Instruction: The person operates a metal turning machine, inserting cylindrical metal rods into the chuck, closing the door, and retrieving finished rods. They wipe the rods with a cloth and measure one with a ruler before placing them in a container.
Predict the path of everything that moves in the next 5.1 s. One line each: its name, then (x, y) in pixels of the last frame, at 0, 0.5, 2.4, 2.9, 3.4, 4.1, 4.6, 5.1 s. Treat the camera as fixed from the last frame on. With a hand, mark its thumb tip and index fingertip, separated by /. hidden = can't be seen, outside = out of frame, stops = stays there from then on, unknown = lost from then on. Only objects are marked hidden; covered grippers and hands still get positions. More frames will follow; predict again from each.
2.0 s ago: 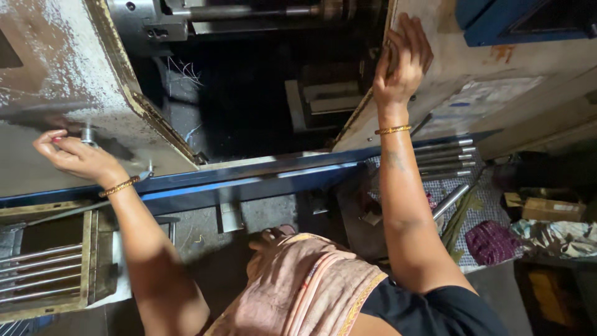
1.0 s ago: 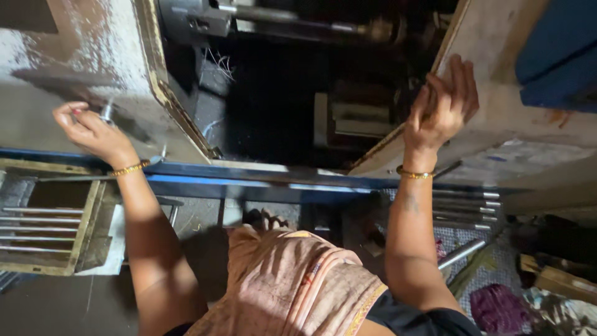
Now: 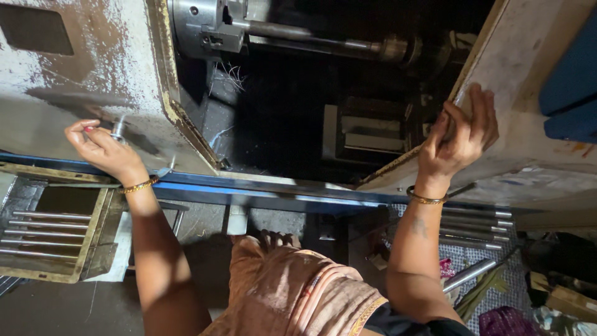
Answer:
sliding machine door with windows and metal handle: (75, 95) (71, 91) (130, 99) (120, 97) (145, 86) (215, 95) (243, 103) (241, 102)
left hand: (93, 129)/(92, 124) (95, 131)/(94, 125) (84, 113)/(95, 111) (92, 108)/(101, 104) (173, 130)/(180, 130) (304, 160)/(308, 163) (340, 167)/(341, 168) (343, 166)/(346, 165)

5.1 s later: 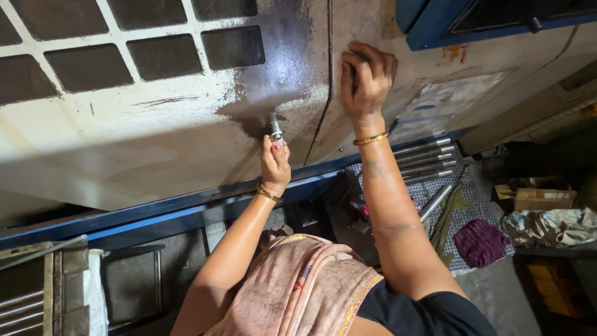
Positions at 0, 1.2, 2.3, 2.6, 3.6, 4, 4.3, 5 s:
sliding machine door with windows and metal handle: (163, 117) (205, 141) stops
beige and pink wiping cloth: (363, 217) (363, 217) (363, 217) (393, 223) (396, 200) (402, 212) (363, 212) (362, 221)
left hand: (279, 143)/(283, 142) (259, 214)/(259, 205) (297, 255)/(302, 250) (325, 240)/(329, 238) (370, 220)/(367, 214) (369, 221)/(367, 217) (364, 201)/(372, 199) (387, 230)/(385, 214)
right hand: (346, 62)/(346, 56) (343, 65)/(345, 60) (372, 238)/(371, 233) (386, 245)/(382, 231) (424, 198)/(419, 182) (412, 209)/(411, 183) (396, 230)/(385, 211) (376, 220)/(369, 221)

